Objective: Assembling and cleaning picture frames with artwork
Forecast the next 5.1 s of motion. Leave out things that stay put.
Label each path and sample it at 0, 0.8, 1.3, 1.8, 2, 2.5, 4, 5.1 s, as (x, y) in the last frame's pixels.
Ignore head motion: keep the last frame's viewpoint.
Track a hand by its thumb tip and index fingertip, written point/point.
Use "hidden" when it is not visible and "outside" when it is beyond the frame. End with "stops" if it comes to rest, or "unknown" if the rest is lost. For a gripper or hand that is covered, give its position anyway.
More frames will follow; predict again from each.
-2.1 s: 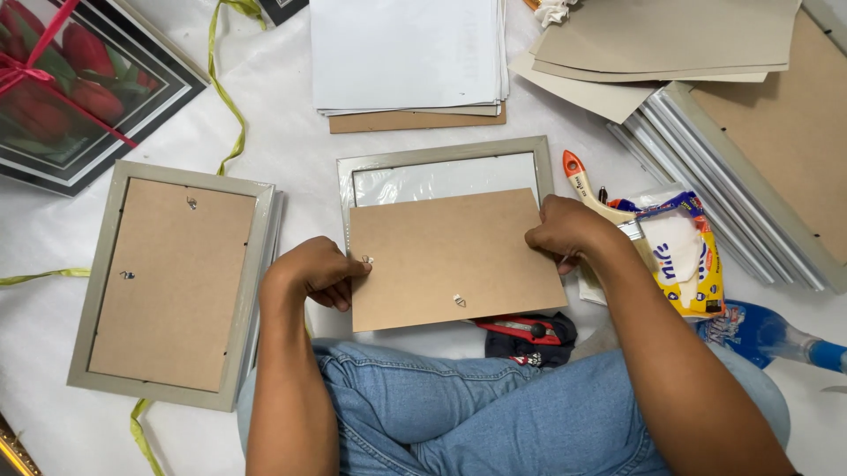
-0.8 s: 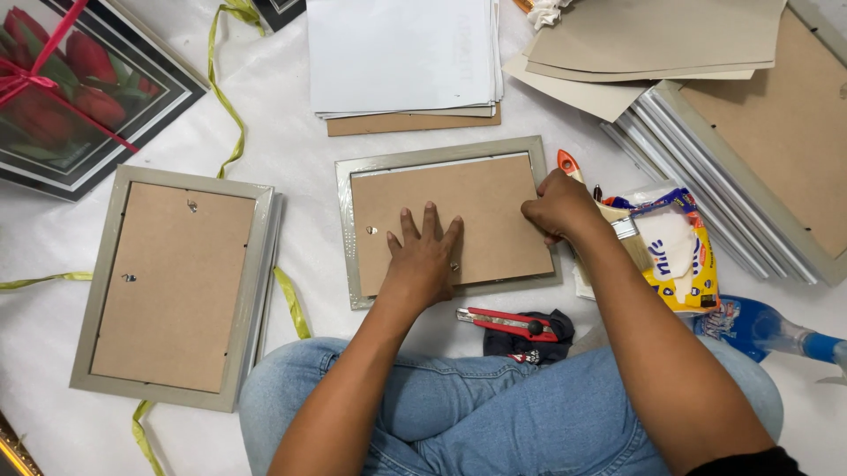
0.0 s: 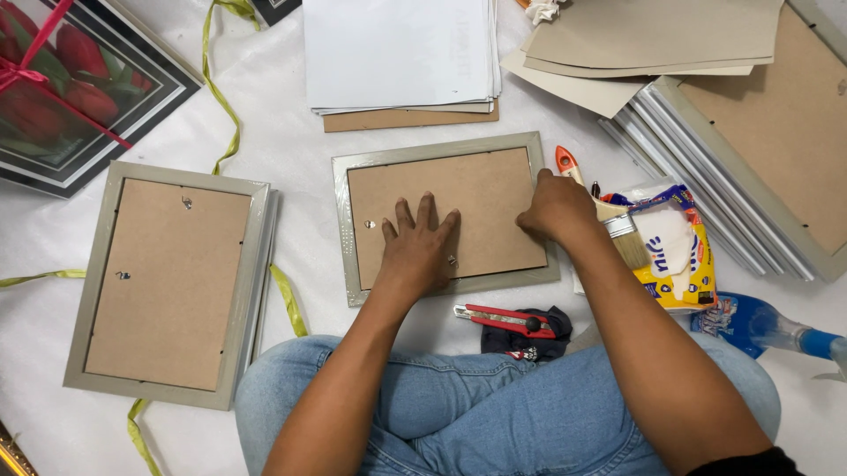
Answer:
left hand: (441, 279)/(452, 215) (442, 287)/(451, 211) (452, 275)/(447, 201) (366, 238)/(351, 232) (368, 238)/(353, 232) (455, 242)/(426, 186) (541, 236)/(470, 182) (544, 240)/(476, 176)
right hand: (527, 216)/(545, 191) (515, 225)/(536, 178) (503, 238)/(540, 185) (531, 221)/(539, 203) (532, 217)/(530, 216) (546, 211)/(536, 205) (535, 213)/(540, 201) (531, 204)/(539, 206)

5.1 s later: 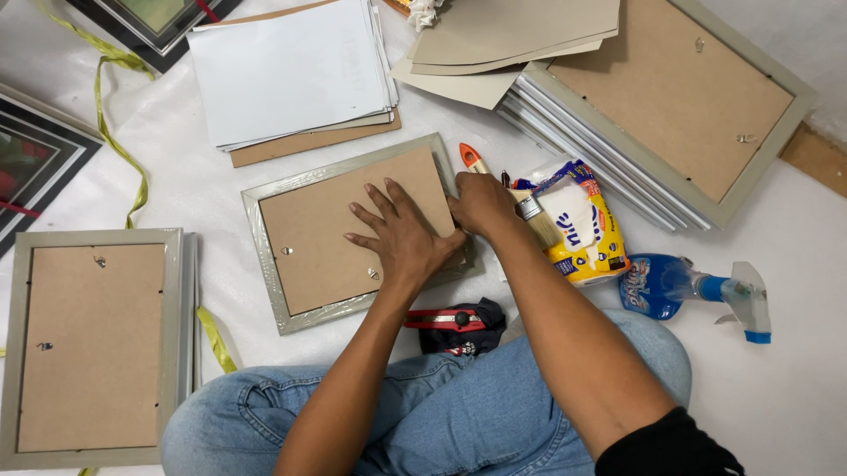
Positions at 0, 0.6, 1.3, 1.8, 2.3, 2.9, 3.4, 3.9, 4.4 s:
left hand: (465, 233)/(390, 183) (450, 231)/(396, 189) (307, 268)/(257, 259) (292, 268)/(257, 258) (323, 268)/(289, 277) (318, 261)/(290, 280) (324, 256)/(296, 281) (298, 255)/(262, 268) (281, 246)/(262, 261)
right hand: (449, 200)/(460, 201) (453, 210)/(461, 199) (444, 217)/(469, 192) (443, 224)/(469, 196) (418, 234)/(450, 223) (424, 236)/(460, 227) (430, 239)/(461, 225) (444, 223)/(475, 208) (435, 222)/(474, 202)

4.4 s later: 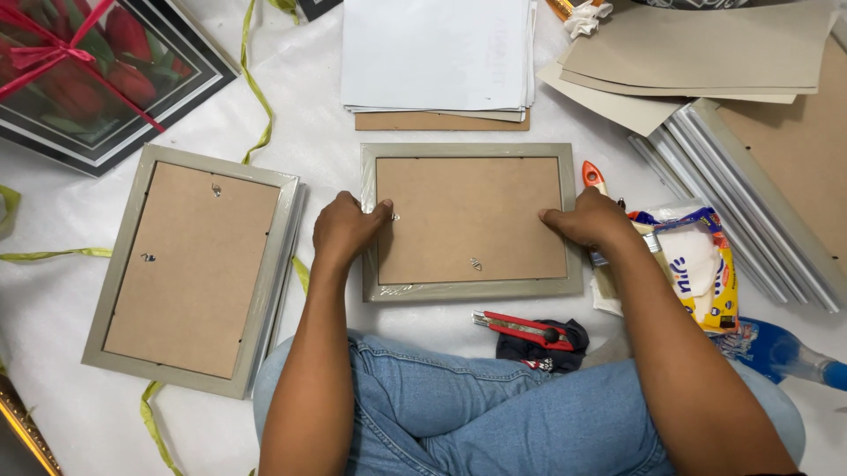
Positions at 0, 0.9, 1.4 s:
brown backing board: (470, 219) (486, 168) (477, 163)
silver-grey picture frame: (470, 221) (485, 173) (480, 171)
left hand: (386, 206)/(358, 215) (295, 153)/(363, 160) (287, 182)/(291, 123)
right hand: (543, 220)/(581, 209) (617, 172)/(589, 148) (691, 114)/(589, 140)

